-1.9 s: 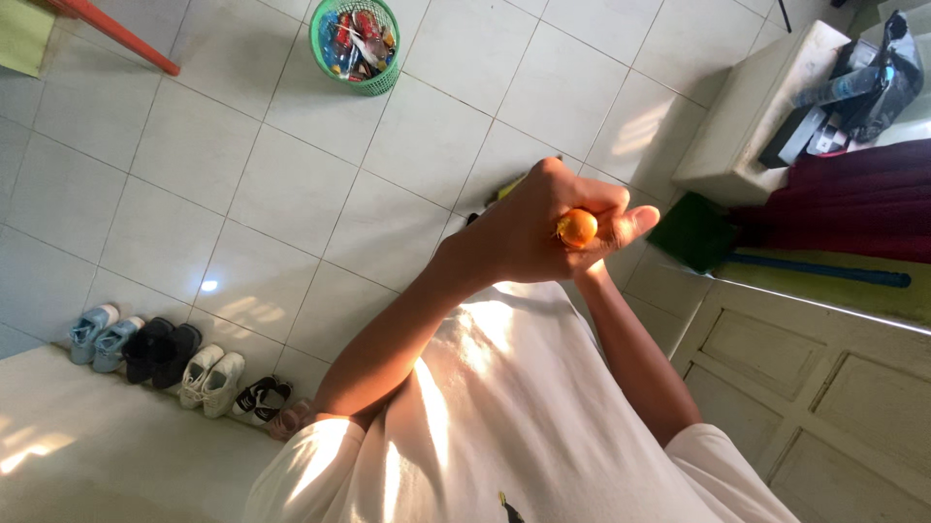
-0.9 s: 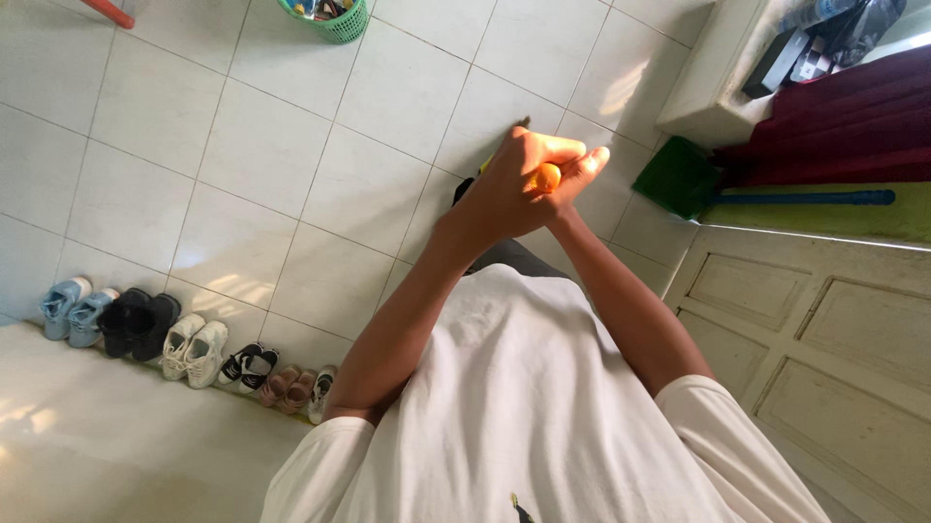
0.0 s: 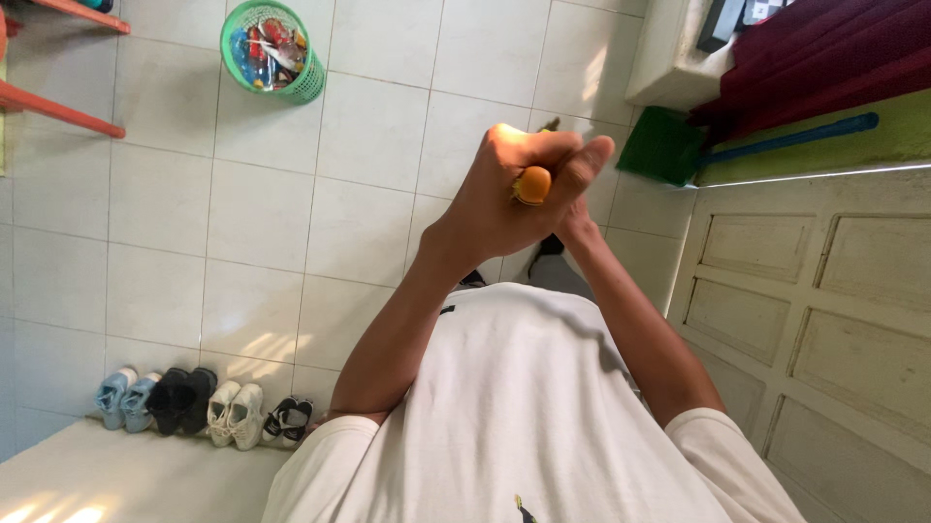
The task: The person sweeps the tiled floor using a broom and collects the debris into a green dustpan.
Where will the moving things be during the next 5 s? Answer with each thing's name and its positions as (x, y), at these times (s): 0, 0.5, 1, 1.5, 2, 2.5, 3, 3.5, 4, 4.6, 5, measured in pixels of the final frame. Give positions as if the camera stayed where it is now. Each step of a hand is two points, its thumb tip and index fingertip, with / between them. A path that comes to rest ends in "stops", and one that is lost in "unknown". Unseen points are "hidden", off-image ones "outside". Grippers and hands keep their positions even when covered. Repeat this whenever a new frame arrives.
broom with yellow-orange handle: (535, 186) (630, 143) (718, 135) (863, 100) (907, 99) (908, 82) (886, 62) (838, 70) (746, 91) (597, 129) (458, 167)
green dustpan with blue handle: (668, 148) (668, 148) (668, 148) (668, 148) (668, 148) (668, 148) (669, 150) (668, 150) (646, 148) (596, 129) (535, 115)
left hand: (599, 152)/(550, 189) (720, 77)/(676, 133) (855, 94)/(783, 126) (916, 85)/(858, 105) outside/(905, 105) outside/(896, 89) (912, 58)/(874, 74) (853, 60)/(825, 81) (760, 71)/(730, 104) (596, 93)/(576, 136) (450, 138)/(444, 175)
right hand: (525, 164)/(525, 169) (611, 164)/(610, 149) (660, 148)/(666, 141) (740, 173)/(738, 164) (781, 169)/(781, 159) (855, 129)/(881, 119) (836, 127)/(868, 109) (821, 121)/(835, 111) (769, 145)/(786, 145) (705, 142)/(722, 146) (619, 122)/(636, 127)

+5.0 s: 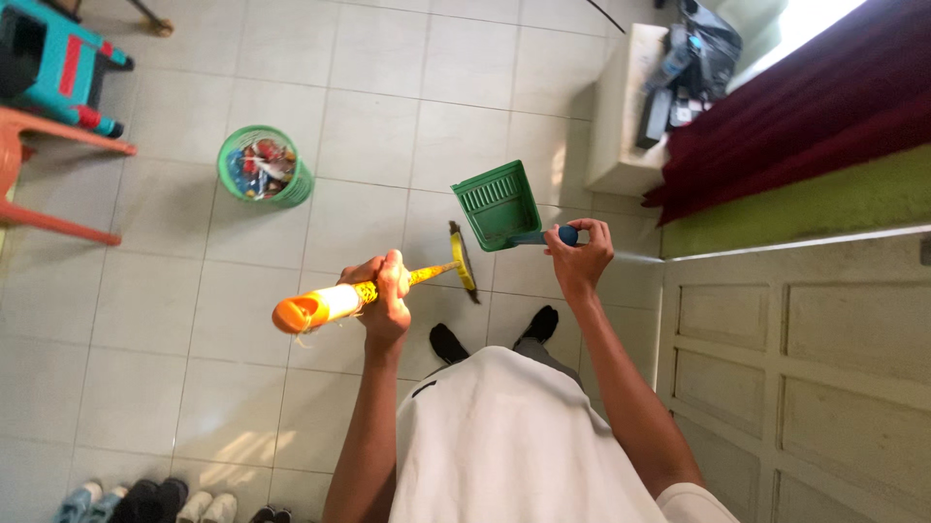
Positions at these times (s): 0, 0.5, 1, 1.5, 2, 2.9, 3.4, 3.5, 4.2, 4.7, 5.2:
broom with yellow-orange handle: (403, 280) (261, 325) (165, 302) (50, 226) outside outside outside outside outside outside outside
green dustpan with blue handle: (500, 209) (428, 194) (376, 170) (333, 153) (324, 87) (205, 45) (225, 90) (226, 98) (239, 99) (248, 107) (252, 105)
left hand: (395, 257)/(391, 288) (244, 303)/(247, 344) (151, 286)/(142, 302) (27, 200)/(41, 245) outside outside outside outside outside outside outside
right hand: (554, 225)/(569, 228) (450, 205)/(468, 206) (358, 157)/(373, 151) (279, 87)/(294, 84) (222, 11)/(232, 3) outside outside outside outside (101, 1)/outside (103, 8)/outside

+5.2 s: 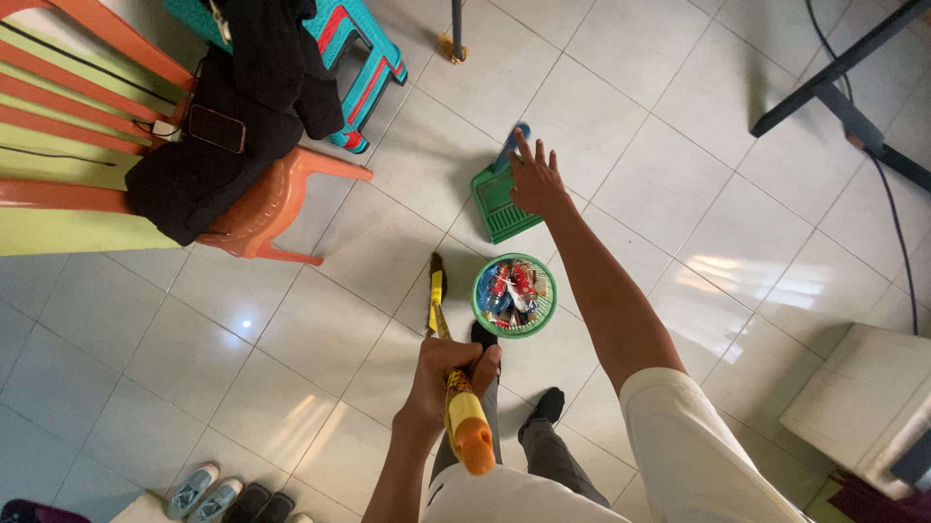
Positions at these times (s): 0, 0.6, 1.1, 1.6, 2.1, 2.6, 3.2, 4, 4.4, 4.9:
broom with yellow-orange handle: (449, 353) (470, 387) (495, 424) outside outside outside outside outside outside outside
left hand: (503, 350)/(485, 382) (526, 387)/(486, 411) (564, 460)/(533, 482) outside outside outside outside outside outside outside
right hand: (518, 194)/(513, 150) (522, 289)/(517, 274) (526, 392)/(520, 376) outside/(562, 507) outside outside outside outside outside outside

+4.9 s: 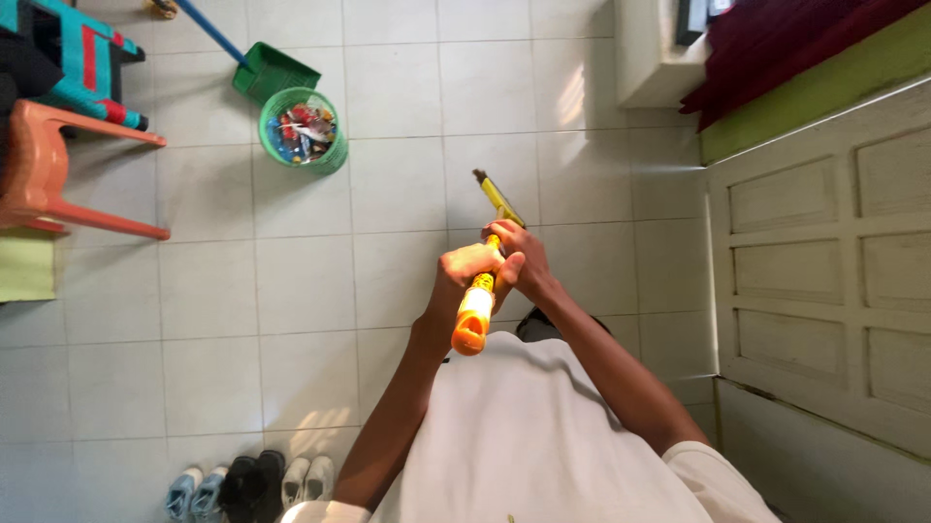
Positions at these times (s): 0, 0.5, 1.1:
broom with yellow-orange handle: (492, 250) (611, 234) (717, 237)
left hand: (520, 257)/(496, 275) (685, 248)/(646, 260) (831, 242)/(794, 246)
right hand: (488, 251)/(487, 235) (585, 241)/(581, 226) (669, 235)/(672, 218)

